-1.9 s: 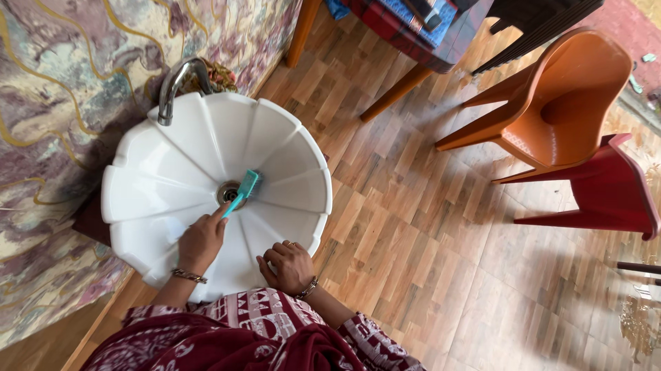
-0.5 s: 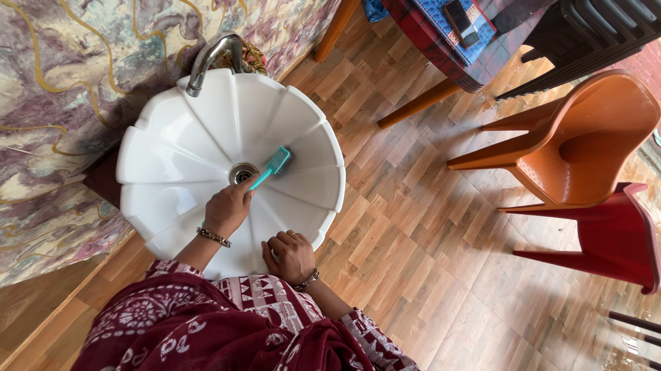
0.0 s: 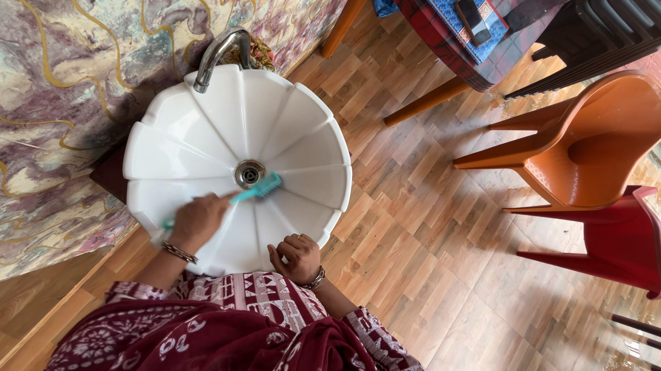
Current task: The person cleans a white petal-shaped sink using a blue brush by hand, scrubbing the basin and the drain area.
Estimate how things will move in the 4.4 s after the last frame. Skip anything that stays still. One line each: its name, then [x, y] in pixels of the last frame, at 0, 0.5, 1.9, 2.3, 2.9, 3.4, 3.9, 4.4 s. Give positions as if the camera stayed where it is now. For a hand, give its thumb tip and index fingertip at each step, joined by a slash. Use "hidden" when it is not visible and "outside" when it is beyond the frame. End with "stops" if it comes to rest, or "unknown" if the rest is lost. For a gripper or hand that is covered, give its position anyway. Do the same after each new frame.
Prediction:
turquoise scrub brush: [236, 198] [275, 209] [259, 202] [260, 216] [229, 236] [230, 200] [224, 201] [216, 239]
left hand: [229, 207]/[237, 194] [264, 211]/[274, 204] [251, 206]/[259, 196] [252, 222]/[261, 211] [218, 241]/[229, 229] [220, 206]/[229, 197] [214, 208]/[222, 196] [213, 242]/[222, 230]

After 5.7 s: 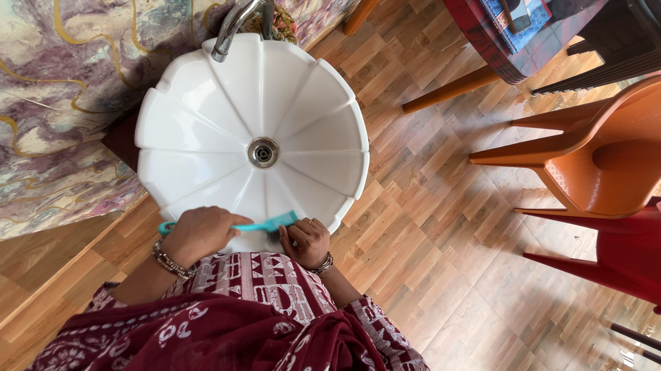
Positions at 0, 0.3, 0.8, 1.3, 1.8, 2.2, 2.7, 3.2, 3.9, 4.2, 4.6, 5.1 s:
turquoise scrub brush: [240, 227] [233, 180] [244, 199] [254, 219] [252, 206] [232, 179] [239, 205] [243, 224] [247, 223] [236, 183] [252, 222] [245, 203]
left hand: [237, 232]/[247, 222] [228, 188]/[236, 177] [239, 203]/[247, 192] [252, 222]/[261, 210] [248, 210]/[257, 201] [229, 186]/[234, 175] [236, 211]/[245, 199] [240, 232]/[252, 221] [244, 230]/[255, 218] [232, 191]/[237, 179] [249, 229]/[260, 221] [242, 210]/[251, 199]

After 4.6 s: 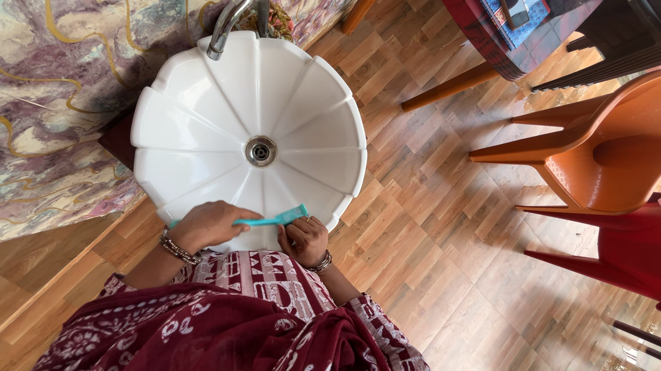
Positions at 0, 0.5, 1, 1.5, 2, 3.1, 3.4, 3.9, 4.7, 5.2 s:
turquoise scrub brush: [249, 222] [241, 203] [234, 179] [235, 188] [241, 211] [248, 205] [238, 182] [241, 206] [233, 173] [242, 199]
left hand: [246, 229]/[257, 221] [239, 210]/[248, 199] [229, 185]/[236, 174] [228, 193]/[238, 183] [239, 216]/[248, 206] [237, 206]/[251, 201] [232, 187]/[234, 183] [233, 208]/[245, 198] [225, 176]/[230, 171] [234, 201]/[245, 193]

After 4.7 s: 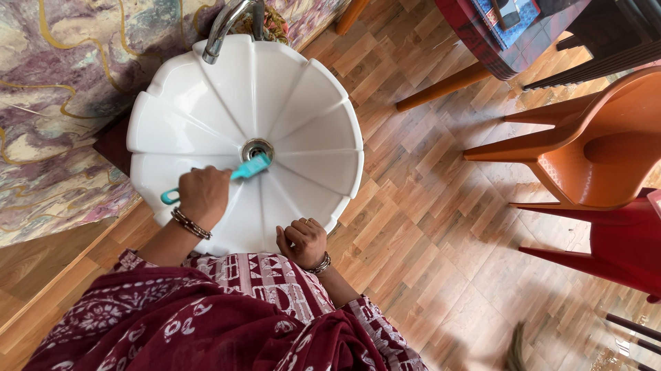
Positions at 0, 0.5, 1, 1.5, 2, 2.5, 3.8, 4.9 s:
turquoise scrub brush: [229, 176] [239, 202] [242, 226] [217, 204] [221, 179] [270, 171] [226, 193] [179, 184]
left hand: [221, 179]/[226, 174] [231, 204]/[241, 195] [239, 233]/[250, 223] [215, 210]/[224, 198] [222, 187]/[221, 175] [270, 195]/[267, 178] [139, 124]/[132, 105] [117, 119]/[125, 100]
right hand: [279, 226]/[292, 243] [279, 227]/[292, 242] [279, 227]/[293, 242] [280, 226]/[294, 242] [280, 225]/[292, 241] [258, 222]/[277, 191] [238, 224]/[242, 211] [192, 219]/[202, 203]

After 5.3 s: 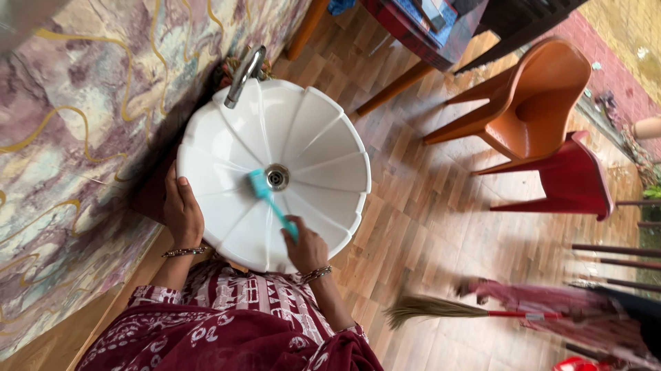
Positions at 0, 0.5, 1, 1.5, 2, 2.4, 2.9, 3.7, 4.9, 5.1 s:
turquoise scrub brush: [275, 208] [277, 198] [257, 197] [241, 174] [253, 180] [270, 185] [251, 158] [259, 158] [239, 169] [241, 136]
right hand: [283, 228]/[288, 217] [284, 221]/[287, 208] [271, 220]/[271, 207] [257, 205]/[260, 187] [269, 205]/[271, 190] [281, 210]/[281, 192] [269, 188]/[268, 168] [276, 190]/[275, 169] [256, 197]/[253, 173] [258, 167]/[254, 144]

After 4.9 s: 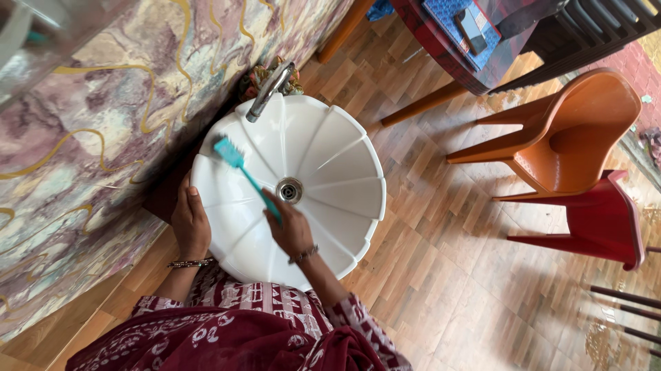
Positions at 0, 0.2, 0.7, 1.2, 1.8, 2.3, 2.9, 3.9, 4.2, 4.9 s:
turquoise scrub brush: [252, 181] [258, 151] [252, 152] [257, 169] [259, 176] [293, 195] [292, 203] [294, 190] [321, 165] [279, 159]
left hand: [191, 187]/[191, 170] [190, 187]/[191, 170] [188, 187]/[188, 170] [186, 187]/[187, 170] [188, 185]/[187, 168] [188, 186]/[188, 167] [186, 184]/[186, 166] [200, 185]/[197, 169] [238, 200]/[231, 176] [275, 182]/[272, 163]
right hand: [265, 212]/[265, 188] [271, 182]/[270, 159] [263, 177]/[265, 157] [272, 198]/[272, 179] [268, 206]/[272, 185] [296, 219]/[301, 202] [292, 226]/[300, 210] [292, 216]/[298, 205] [312, 191]/[316, 182] [315, 251]/[313, 243]

